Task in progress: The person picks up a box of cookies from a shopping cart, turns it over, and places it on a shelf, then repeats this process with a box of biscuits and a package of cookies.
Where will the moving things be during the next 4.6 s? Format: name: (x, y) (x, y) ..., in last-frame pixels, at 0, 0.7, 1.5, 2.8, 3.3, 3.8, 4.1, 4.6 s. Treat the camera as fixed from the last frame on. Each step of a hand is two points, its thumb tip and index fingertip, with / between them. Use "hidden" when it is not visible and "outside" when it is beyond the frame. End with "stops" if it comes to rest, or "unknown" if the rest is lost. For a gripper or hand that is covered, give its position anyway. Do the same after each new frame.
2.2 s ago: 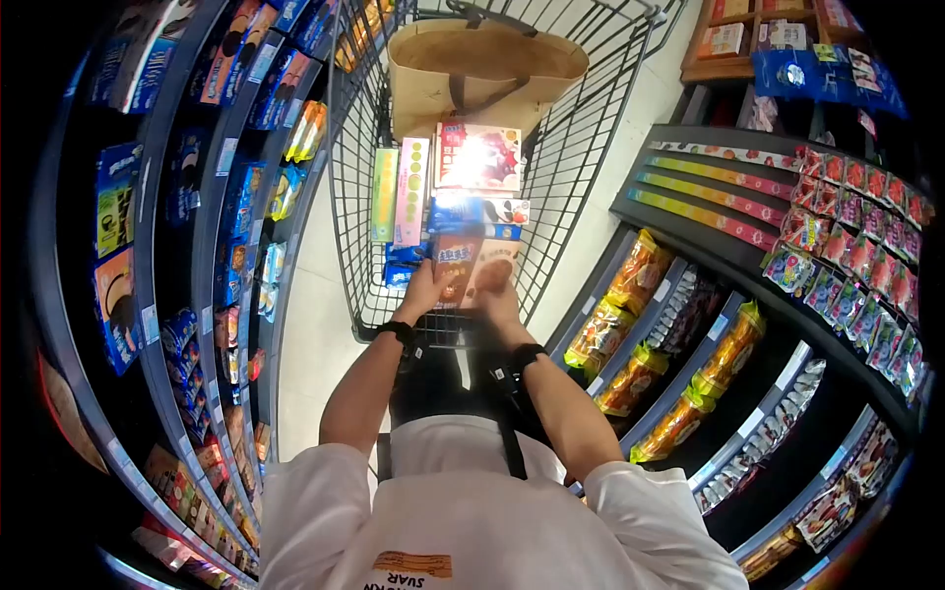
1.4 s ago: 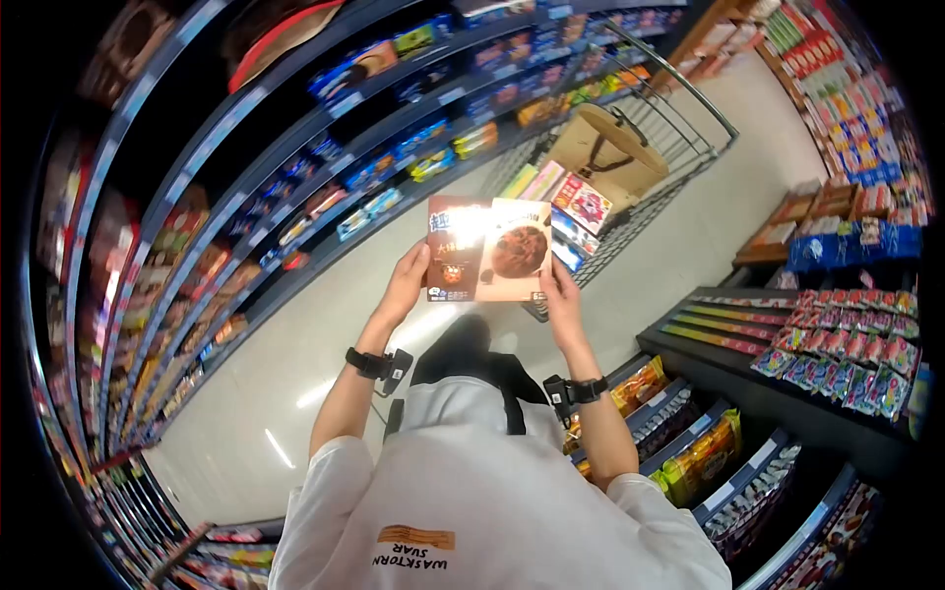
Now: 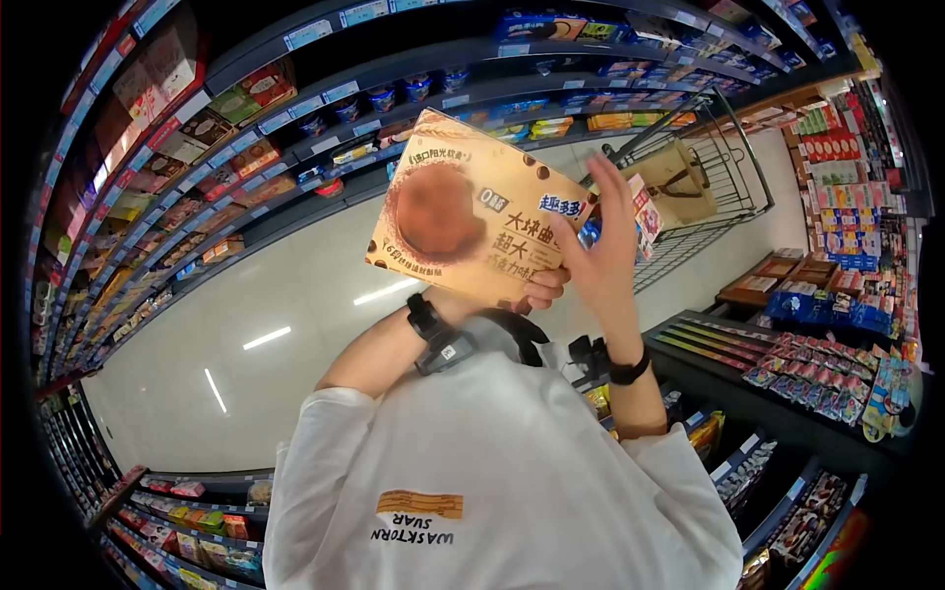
brown Chips Ahoy cookie box: (477, 212) (537, 238) (529, 251) (524, 230) (519, 235) (532, 235) (549, 225) (557, 201)
left hand: (520, 216)/(562, 259) (466, 199)/(482, 192) (479, 206)/(486, 203) (472, 188)/(471, 183) (470, 191)/(469, 191) (494, 187)/(488, 191) (527, 196)/(516, 192) (568, 222)/(535, 199)
right hand: (569, 209)/(596, 164) (598, 207)/(603, 175) (596, 216)/(589, 198) (597, 214)/(603, 188) (587, 235)/(584, 213) (592, 240)/(607, 211) (553, 260)/(575, 214) (558, 257)/(577, 207)

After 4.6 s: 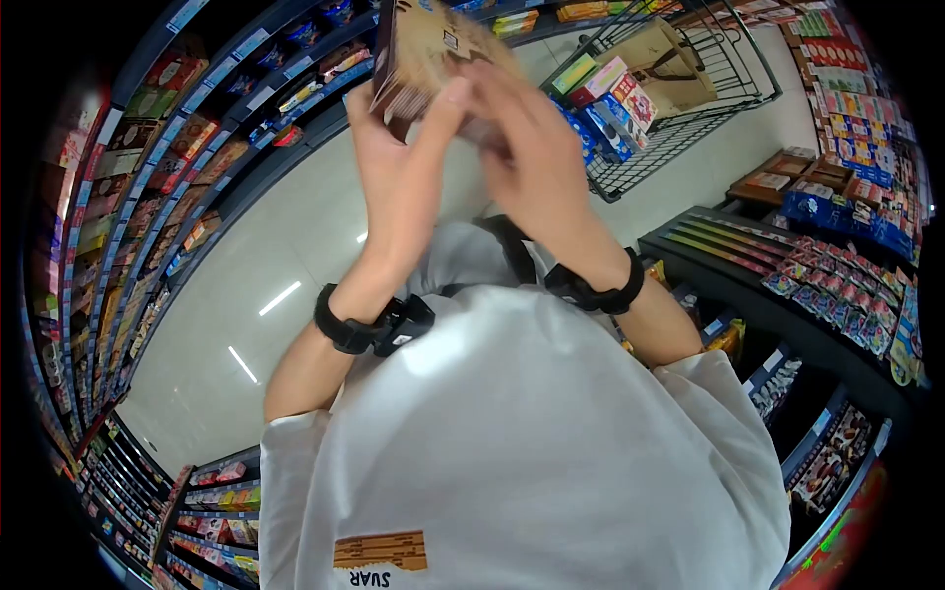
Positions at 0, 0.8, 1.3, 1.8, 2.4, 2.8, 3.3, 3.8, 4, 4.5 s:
brown Chips Ahoy cookie box: (443, 66) (460, 96) (413, 85) (323, 12) hidden hidden hidden hidden hidden hidden
left hand: (450, 86)/(412, 73) (350, 105)/(384, 108) (277, 127)/(314, 104) (161, 58)/(215, 37) unknown
right hand: (476, 143)/(482, 69) (562, 96)/(549, 80) (524, 73)/(501, 65) outside unknown

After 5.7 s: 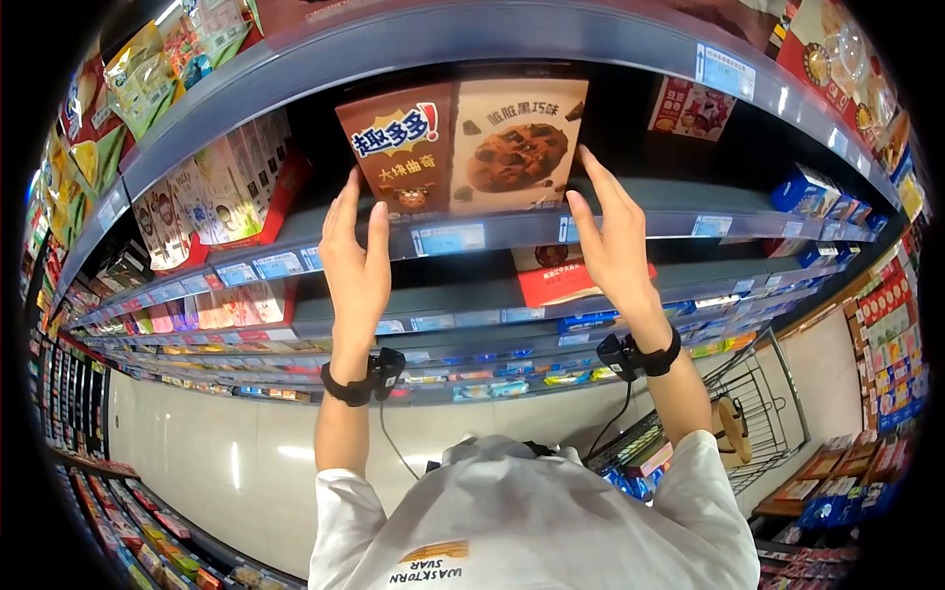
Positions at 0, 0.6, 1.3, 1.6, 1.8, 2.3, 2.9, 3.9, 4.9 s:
pink and green biscuit box: hidden hidden (659, 455) (659, 455) (659, 455) (659, 455) (667, 453) (660, 490) (681, 477)
wire shopping cart: (701, 428) (701, 428) (701, 428) (701, 428) (701, 428) (701, 428) (701, 428) (697, 462) (718, 456)
left hand: (380, 208)/(356, 176) (486, 382)/(488, 387) (559, 539)/(560, 535) (591, 531)/(590, 529) (616, 511)/(614, 506) (644, 485)/(640, 459) (652, 471)/(651, 457) (642, 486)/(633, 485) (668, 470)/(662, 468)
right hand: (577, 194)/(586, 152) (613, 367)/(611, 351) (602, 571)/(601, 565) (624, 572)/(622, 568) (651, 555)/(645, 552) (663, 526)/(657, 524) (671, 527)/(665, 527) (654, 549)/(658, 543) (688, 531)/(693, 525)

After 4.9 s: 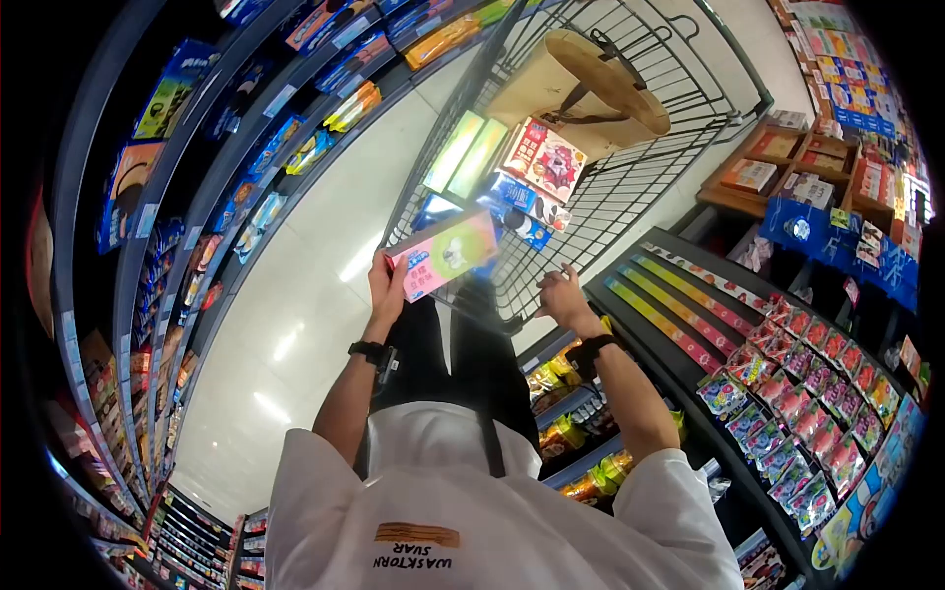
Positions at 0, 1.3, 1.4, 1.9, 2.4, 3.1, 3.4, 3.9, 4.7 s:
pink and green biscuit box: (444, 252) (558, 110) (569, 107) (593, 100) (587, 58) hidden hidden hidden hidden
wire shopping cart: (558, 159) (640, 82) (642, 80) (660, 80) (669, 58) stops
left hand: (402, 256)/(399, 252) (543, 86)/(520, 90) (556, 81)/(532, 85) (589, 75)/(570, 79) (561, 36)/(544, 30) unknown
right hand: (536, 317)/(545, 300) (624, 202)/(628, 192) (631, 200)/(632, 187) (653, 189)/(650, 180) (672, 82)/(660, 73) unknown

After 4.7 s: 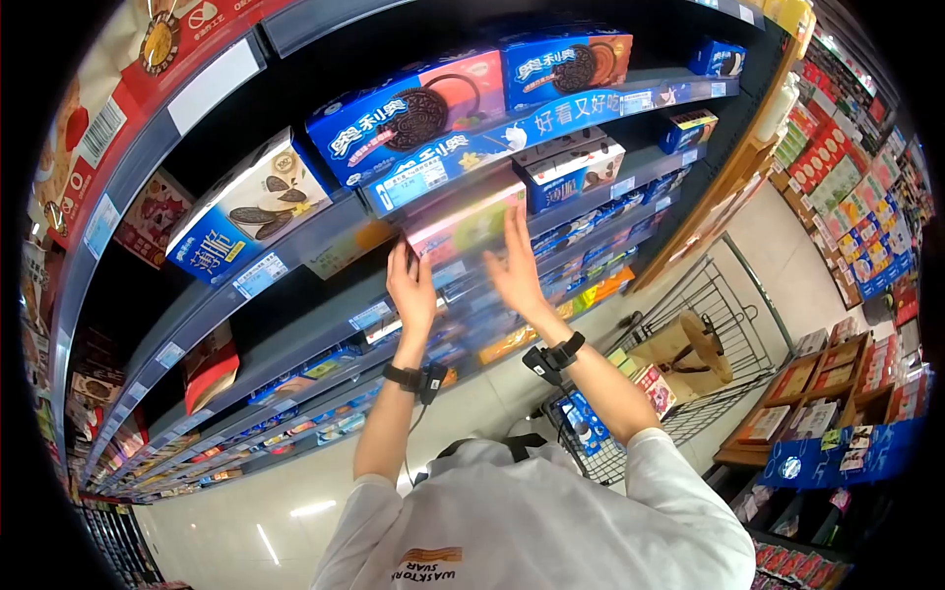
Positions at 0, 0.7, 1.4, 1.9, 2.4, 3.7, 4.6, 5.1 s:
wire shopping cart: (664, 369) (664, 369) (664, 369) (664, 369) (664, 369) (648, 390) (668, 373) (668, 373)
left hand: (424, 257)/(408, 238) (432, 251)/(417, 234) (460, 229)/(431, 184) (462, 229)/(441, 199) (444, 208)/(422, 197) (567, 433)/(569, 428) (583, 419)/(571, 405) (582, 425)/(574, 407)
right hand: (491, 253)/(514, 208) (510, 250)/(523, 215) (468, 177)/(461, 164) (476, 180)/(473, 173) (486, 181)/(486, 174) (593, 463)/(593, 466) (596, 447)/(591, 450) (641, 435)/(648, 428)

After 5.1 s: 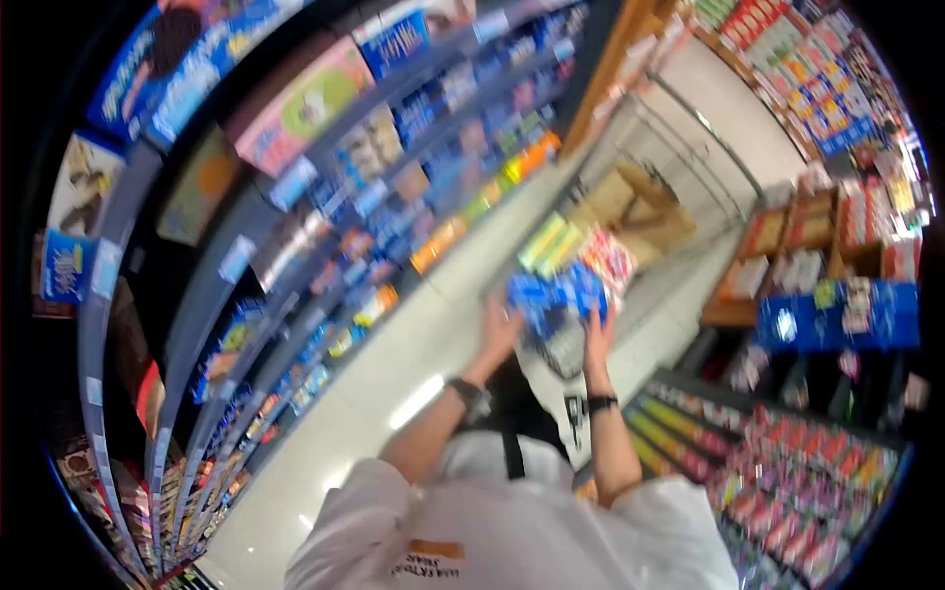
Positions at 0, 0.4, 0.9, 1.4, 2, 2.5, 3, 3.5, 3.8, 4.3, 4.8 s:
blue Oreo cookie pack: (555, 296) (498, 373) (496, 392) (541, 352) (543, 350) (473, 400) (411, 448) (434, 428) (490, 420) (565, 360) (548, 316)
wire shopping cart: (620, 236) (620, 236) (620, 236) (624, 240) (605, 244) (609, 247) (609, 252) (619, 251) stops
left hand: (521, 311)/(506, 291) (440, 379)/(435, 360) (442, 391)/(438, 369) (506, 344)/(493, 316) (512, 348)/(506, 334) (439, 415)/(431, 395) (386, 468)/(373, 448) (397, 459)/(390, 438) (449, 434)/(443, 416) (534, 345)/(524, 325) (520, 302)/(512, 292)
right hand: (597, 308)/(606, 298) (565, 375)/(573, 356) (564, 390)/(559, 382) (587, 358)/(587, 355) (586, 371)/(583, 370) (555, 390)/(562, 368) (553, 391)/(564, 365) (494, 400)/(484, 390) (549, 400)/(544, 395) (604, 367)/(594, 369) (570, 332)/(574, 335)

